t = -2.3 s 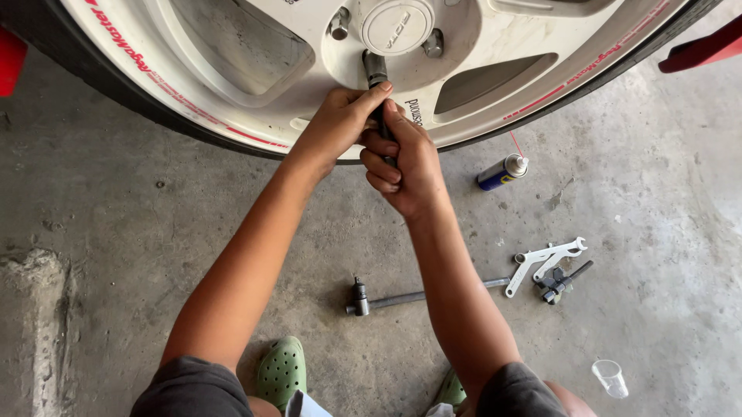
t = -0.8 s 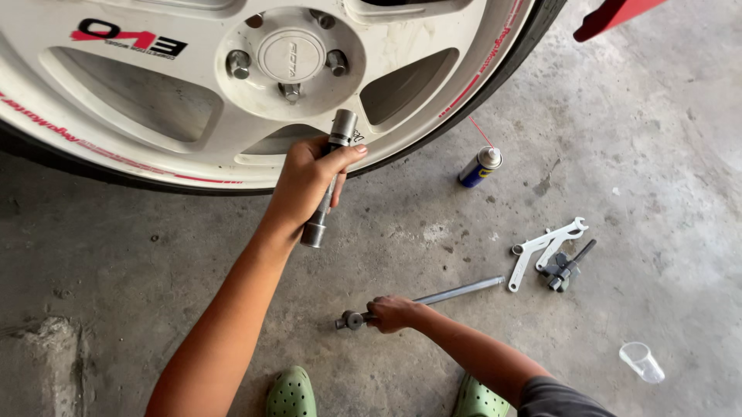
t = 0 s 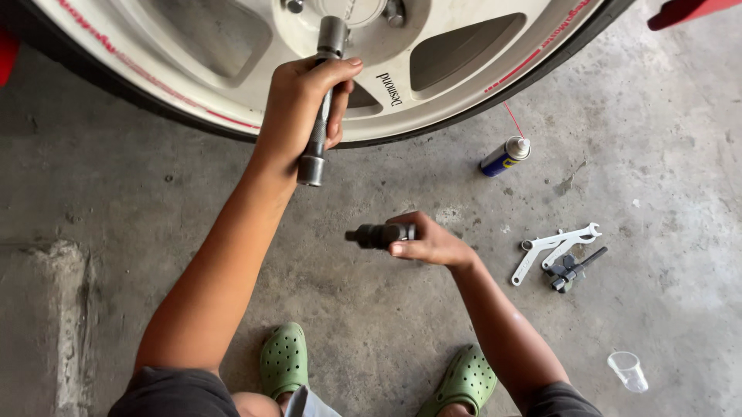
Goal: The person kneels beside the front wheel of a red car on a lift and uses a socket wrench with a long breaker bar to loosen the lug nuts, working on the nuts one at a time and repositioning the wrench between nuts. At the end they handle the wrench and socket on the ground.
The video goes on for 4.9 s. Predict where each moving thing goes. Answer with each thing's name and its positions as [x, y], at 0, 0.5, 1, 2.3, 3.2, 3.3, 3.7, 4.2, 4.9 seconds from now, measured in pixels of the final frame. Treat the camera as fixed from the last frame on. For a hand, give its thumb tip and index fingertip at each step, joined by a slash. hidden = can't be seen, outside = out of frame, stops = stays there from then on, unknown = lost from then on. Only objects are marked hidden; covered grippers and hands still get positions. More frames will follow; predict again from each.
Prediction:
socket with extension bar: [321, 102] [299, 114] [316, 132] [313, 137] [371, 150] [375, 142] [361, 138] [372, 112] [351, 85]
long steel breaker bar: [400, 235] [429, 248] [425, 239] [419, 252] [423, 270] [432, 279] [420, 295] [579, 228] [569, 168]
left hand: [353, 63]/[343, 95] [256, 38]/[287, 85] [249, 68]/[302, 102] [233, 91]/[305, 120] [382, 131]/[398, 164] [389, 125]/[403, 165] [383, 124]/[388, 177] [374, 89]/[392, 139] [362, 75]/[365, 113]
right hand: [391, 251]/[386, 240] [418, 255]/[410, 238] [397, 234]/[400, 226] [404, 215]/[392, 223] [382, 308]/[412, 228] [409, 338]/[437, 229] [403, 275]/[393, 257] [526, 229]/[548, 216] [535, 174]/[556, 147]

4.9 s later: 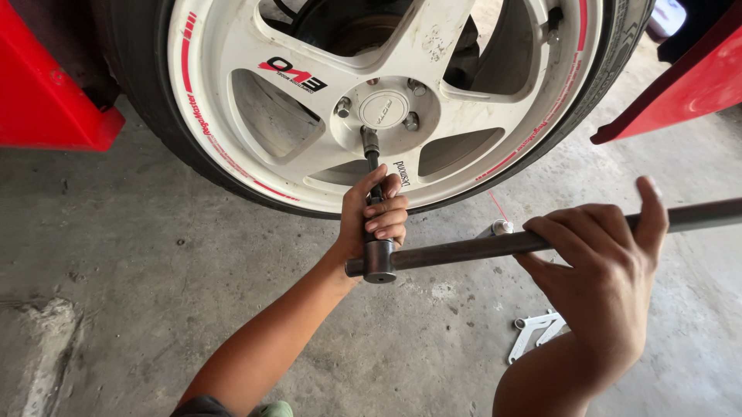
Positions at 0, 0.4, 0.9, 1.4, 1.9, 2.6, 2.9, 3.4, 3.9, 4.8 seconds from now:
socket with extension bar: [373, 174] [371, 174] [375, 178] [372, 176] [381, 182] [347, 148] [343, 148] [344, 147] [346, 151] [354, 155]
long steel breaker bar: [545, 239] [543, 220] [467, 267] [376, 281] [440, 284] [531, 245] [521, 221] [520, 227] [386, 269] [377, 275]
left hand: [382, 167]/[383, 195] [371, 166]/[374, 196] [389, 169]/[383, 198] [387, 171]/[378, 193] [398, 184]/[385, 211] [353, 145]/[336, 175] [346, 139]/[330, 171] [355, 138]/[335, 173] [351, 141]/[345, 166] [362, 147]/[362, 179]
right hand: [520, 246]/[533, 226] [515, 223]/[512, 216] [460, 275]/[462, 267] [343, 295]/[362, 292] [432, 291]/[431, 281] [482, 251]/[491, 235] [470, 207]/[492, 204] [461, 220]/[485, 223] [360, 270]/[366, 272] [367, 281]/[362, 280]

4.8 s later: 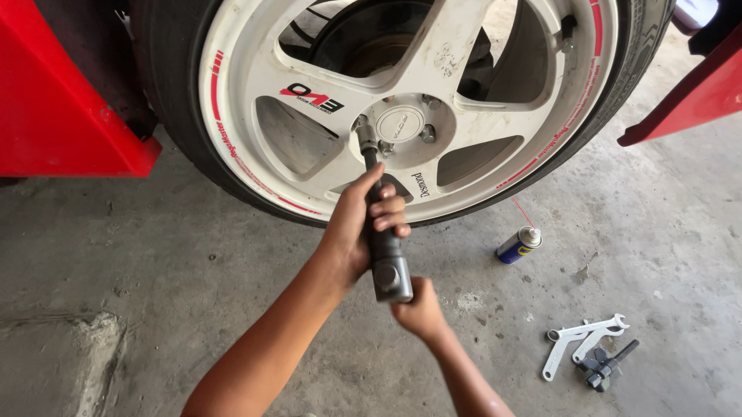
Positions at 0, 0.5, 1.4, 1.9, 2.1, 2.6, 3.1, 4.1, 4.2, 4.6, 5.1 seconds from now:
socket with extension bar: [373, 169] [369, 169] [368, 170] [365, 169] [361, 167] [361, 169] [366, 169] [364, 173] [370, 192] [404, 204] [388, 190]
long steel breaker bar: [400, 287] [512, 260] [528, 252] [396, 283] [408, 288] [425, 283] [395, 290] [394, 296] [414, 298] [475, 301] [546, 263]
left hand: [381, 161]/[381, 192] [365, 149]/[375, 191] [384, 155]/[372, 186] [376, 160]/[368, 180] [371, 161]/[365, 181] [374, 178]/[373, 206] [387, 183]/[382, 208] [385, 186]/[380, 212] [389, 202]/[385, 231] [422, 210]/[417, 238] [397, 190]/[392, 221]
right hand: [391, 293]/[386, 292] [470, 245]/[495, 261] [492, 256]/[518, 261] [375, 293]/[387, 299] [390, 305]/[401, 300] [422, 287]/[426, 288] [391, 303]/[396, 302] [385, 306]/[393, 306] [410, 305]/[408, 297] [478, 302]/[487, 307] [543, 253]/[569, 273]

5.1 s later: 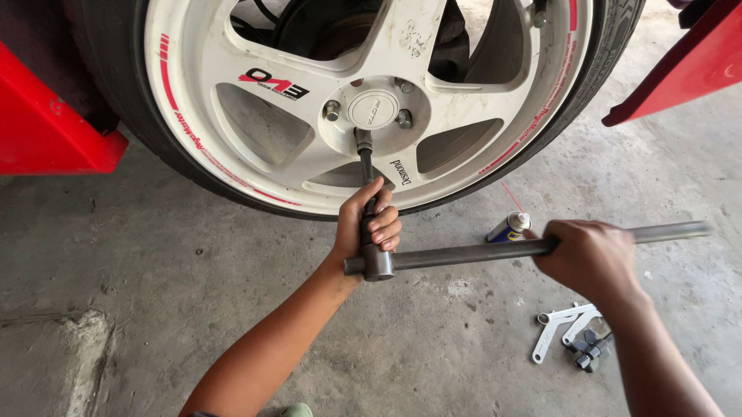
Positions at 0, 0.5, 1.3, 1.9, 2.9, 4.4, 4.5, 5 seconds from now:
socket with extension bar: [368, 177] [372, 175] [376, 194] [373, 183] [365, 179] [375, 198] [374, 194] [364, 182]
long steel breaker bar: [530, 248] [474, 266] [400, 304] [461, 280] [438, 277] [467, 298] [492, 288] [546, 256]
left hand: [377, 178]/[373, 210] [388, 179]/[384, 204] [401, 203]/[394, 225] [394, 184]/[383, 216] [389, 181]/[368, 213] [395, 197]/[382, 233] [394, 196]/[379, 232] [379, 183]/[360, 219]
right hand: [529, 238]/[555, 256] [480, 272]/[482, 270] [361, 326]/[355, 320] [466, 286]/[472, 288] [445, 283]/[445, 279] [477, 302]/[479, 306] [507, 290]/[508, 298] [530, 246]/[558, 254]

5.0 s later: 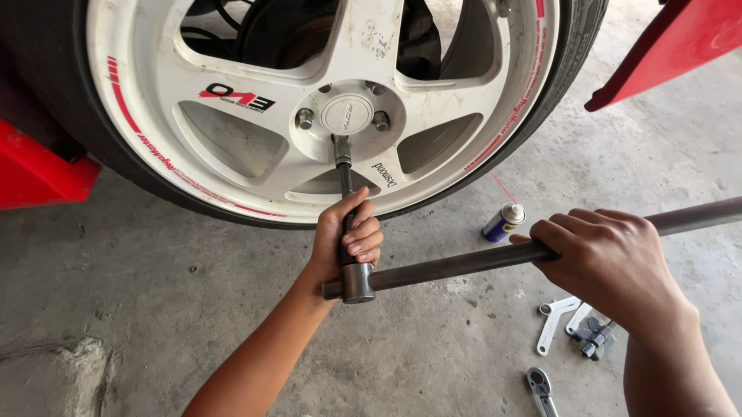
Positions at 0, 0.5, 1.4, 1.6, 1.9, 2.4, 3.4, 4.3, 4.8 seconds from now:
socket with extension bar: [347, 188] [349, 180] [350, 180] [348, 178] [352, 184] [362, 199] [346, 188] [350, 183] [361, 193]
long steel breaker bar: [536, 249] [535, 220] [361, 291] [348, 290] [376, 288] [440, 297] [532, 219] [363, 289] [393, 296]
left hand: [362, 187]/[346, 225] [363, 176]/[351, 214] [361, 180]/[355, 203] [359, 184]/[363, 203] [360, 200]/[370, 226] [386, 214]/[383, 238] [359, 195]/[351, 220] [369, 194]/[364, 208] [377, 203]/[382, 225]
right hand: [519, 240]/[548, 246] [531, 200]/[558, 204] [332, 308]/[337, 307] [315, 313]/[313, 313] [342, 304]/[335, 295] [450, 303]/[453, 304] [516, 185]/[548, 188] [318, 322]/[308, 320] [351, 310]/[343, 290]

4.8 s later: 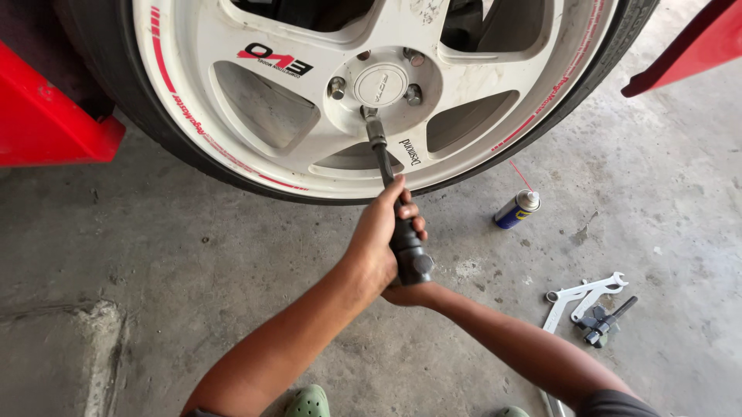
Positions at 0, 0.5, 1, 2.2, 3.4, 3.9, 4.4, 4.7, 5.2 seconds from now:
socket with extension bar: [386, 169] [377, 167] [376, 164] [379, 162] [371, 159] [373, 161] [372, 160] [376, 159] [417, 149]
long steel breaker bar: [409, 275] [481, 255] [575, 222] [531, 235] [447, 252] [457, 249] [444, 253] [483, 251] [600, 238]
left hand: [402, 181]/[406, 202] [393, 171]/[390, 200] [386, 165]/[381, 199] [399, 162]/[390, 193] [386, 171]/[382, 193] [388, 173]/[382, 194] [392, 171]/[383, 193] [396, 184]/[388, 204] [433, 175]/[425, 199]
right hand: [364, 286]/[356, 267] [492, 259]/[494, 266] [559, 200]/[588, 207] [524, 236]/[549, 241] [489, 209]/[480, 239] [524, 181]/[494, 202] [467, 224]/[473, 260] [512, 220]/[516, 247] [624, 197]/[634, 226]

